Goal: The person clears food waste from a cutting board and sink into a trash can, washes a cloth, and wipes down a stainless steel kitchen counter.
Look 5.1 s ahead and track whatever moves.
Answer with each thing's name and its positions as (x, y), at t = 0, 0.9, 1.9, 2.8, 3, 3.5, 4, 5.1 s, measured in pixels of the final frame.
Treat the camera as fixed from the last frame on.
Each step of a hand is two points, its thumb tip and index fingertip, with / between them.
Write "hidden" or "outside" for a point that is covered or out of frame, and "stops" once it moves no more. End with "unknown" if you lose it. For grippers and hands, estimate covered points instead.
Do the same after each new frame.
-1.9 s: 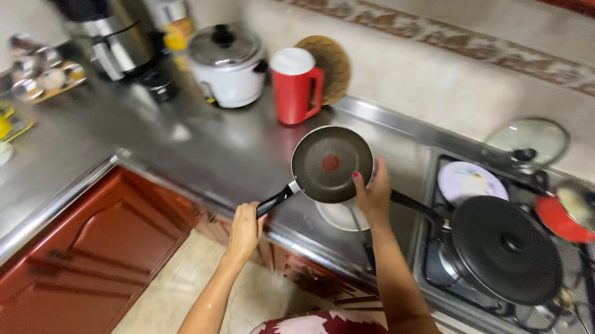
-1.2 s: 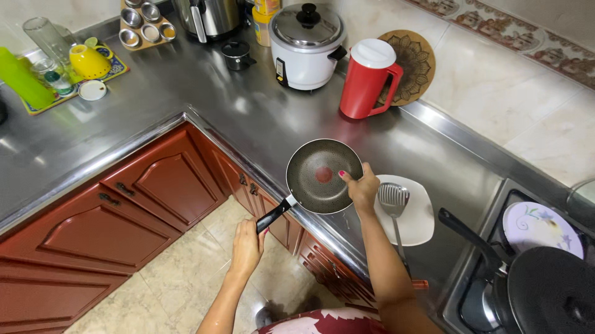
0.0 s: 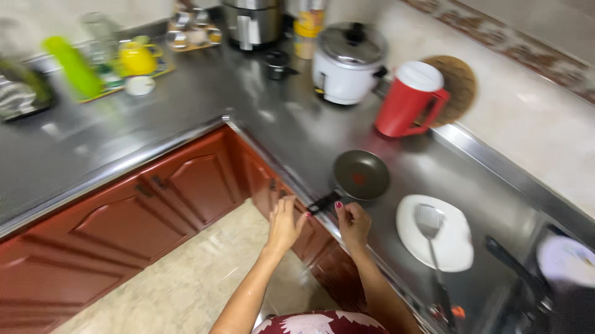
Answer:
left hand: (308, 214)/(296, 197) (89, 319)/(70, 314) outside outside outside outside outside outside
right hand: (338, 203)/(342, 215) (110, 256)/(108, 258) outside outside outside outside outside outside

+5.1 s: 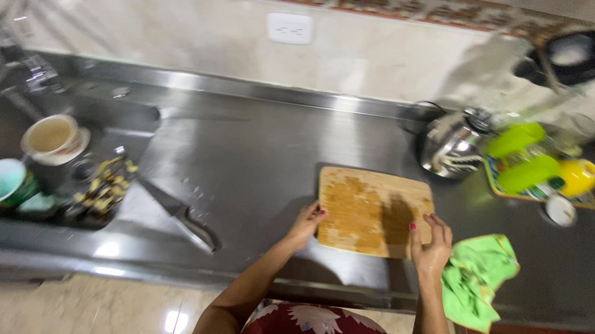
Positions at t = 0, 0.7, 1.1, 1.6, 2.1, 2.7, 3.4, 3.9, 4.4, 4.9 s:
wooden cutting board with green edge: (375, 212) (338, 192) stops
bunch of potato peels: (107, 186) (107, 186) (107, 186) (107, 186) (107, 186) (102, 188) (112, 194) (120, 193) (105, 184) (121, 196)
larger metal spoon: (80, 206) (80, 206) (80, 206) (80, 206) (80, 206) (80, 206) (17, 182) outside outside outside
left hand: (327, 212)/(327, 203) (279, 227)/(278, 215) (162, 246)/(170, 237) (33, 274)/(41, 263) outside (30, 177)/(34, 176) (92, 189)/(92, 189) (37, 176)/(39, 176) (65, 156)/(67, 157) (100, 171)/(99, 172)
right hand: (415, 225)/(424, 215) (297, 217)/(300, 200) (209, 230)/(204, 215) (93, 234)/(85, 220) (81, 164)/(77, 157) (106, 169)/(108, 176) (105, 186)/(97, 179) (116, 179)/(120, 173) (95, 196)/(100, 186) (128, 177)/(140, 178)

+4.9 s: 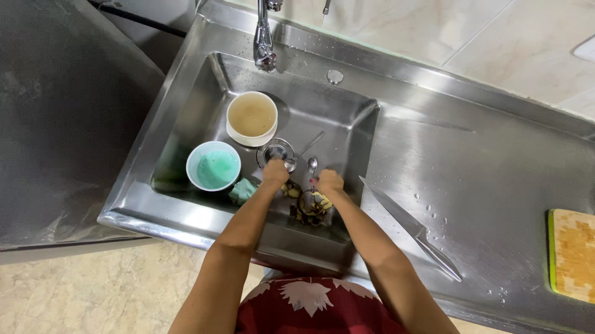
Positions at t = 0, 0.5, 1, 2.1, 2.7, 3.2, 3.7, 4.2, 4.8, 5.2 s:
bunch of potato peels: (309, 203) (310, 207) (309, 213) (293, 173) (287, 170) (291, 172) (281, 166) (273, 168) (280, 166) (286, 173)
left hand: (285, 171)/(279, 169) (298, 185)/(291, 175) (311, 207)/(304, 202) (298, 164)/(295, 163) (275, 150)/(292, 157) (278, 148)/(295, 155) (266, 152)/(277, 152) (258, 153)/(269, 152) (273, 155)/(277, 152) (276, 157)/(282, 159)
right hand: (311, 180)/(320, 182) (317, 188)/(322, 185) (302, 206)/(313, 199) (306, 207)/(303, 205) (310, 209)/(307, 207) (294, 160)/(291, 154) (311, 190)/(305, 189) (296, 214)/(290, 208) (301, 241)/(302, 228) (303, 180)/(302, 175)

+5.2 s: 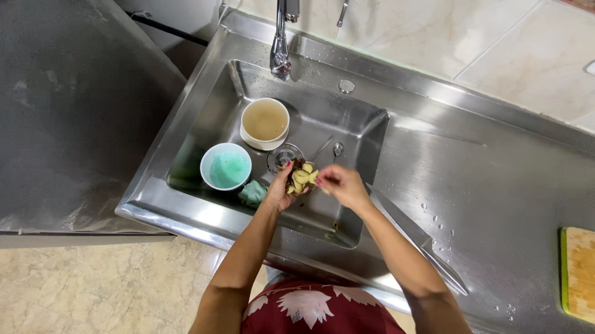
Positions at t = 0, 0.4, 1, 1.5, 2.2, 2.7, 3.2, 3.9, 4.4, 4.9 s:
bunch of potato peels: (301, 177) (304, 178) (296, 171) (297, 177) (290, 176) (305, 185) (307, 183) (294, 179) (234, 238) outside
left hand: (293, 161)/(298, 163) (291, 157)/(307, 165) (281, 153)/(296, 157) (288, 155)/(303, 161) (277, 158)/(289, 159) (293, 166)/(307, 169) (294, 160)/(309, 166) (272, 168)/(295, 165) (194, 256)/(210, 237) outside
right hand: (319, 184)/(318, 178) (314, 166)/(310, 162) (337, 220)/(333, 218) (300, 175)/(297, 165) (337, 227)/(330, 232) (340, 222)/(334, 219) (320, 179)/(302, 169) (320, 142)/(312, 121) (244, 244)/(222, 214) outside

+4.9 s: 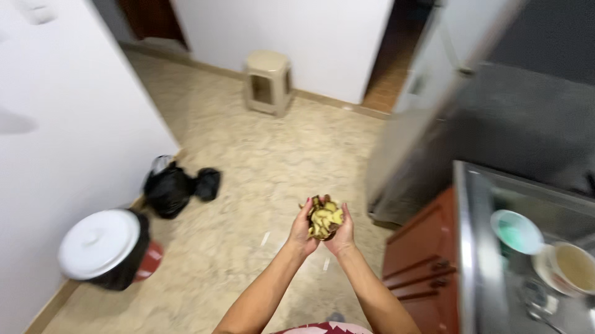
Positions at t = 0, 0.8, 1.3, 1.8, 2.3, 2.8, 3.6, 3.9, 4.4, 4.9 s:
bunch of potato peels: (324, 218) (109, 285) (32, 261) (32, 246) (51, 252) (45, 245) (82, 221) hidden hidden hidden
round white trash can lid: (99, 243) (99, 243) (99, 243) (99, 243) (110, 246) (100, 238) (146, 232) (110, 229) (100, 235) (104, 231)
left hand: (311, 196)/(323, 196) (72, 282)/(91, 270) outside/(23, 248) (9, 244)/(23, 236) (33, 250)/(44, 243) (25, 244)/(37, 237) (61, 225)/(63, 227) (39, 226)/(51, 222) (29, 235)/(46, 229) (14, 209)/(33, 202)
right hand: (338, 205)/(330, 197) (122, 248)/(109, 264) (100, 222)/(86, 234) (132, 221)/(126, 226) (146, 233)/(148, 234) (135, 222)/(136, 229) (181, 226)/(183, 229) (143, 218)/(146, 222) (136, 219)/(143, 227) (132, 207)/(137, 212)

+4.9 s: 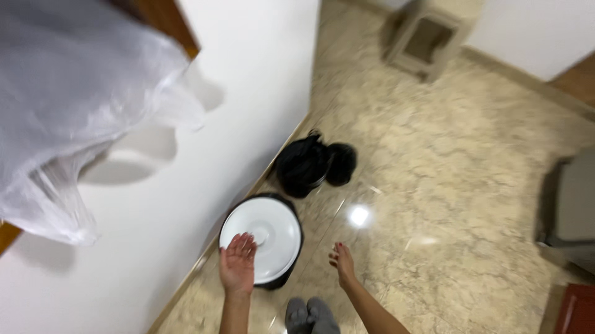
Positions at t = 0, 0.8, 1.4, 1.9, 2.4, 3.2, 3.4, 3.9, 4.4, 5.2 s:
left hand: (222, 246)/(240, 234) (431, 235)/(454, 235) outside outside outside outside outside outside outside outside
right hand: (338, 242)/(335, 242) (556, 313)/(520, 296) outside outside outside outside outside outside outside outside

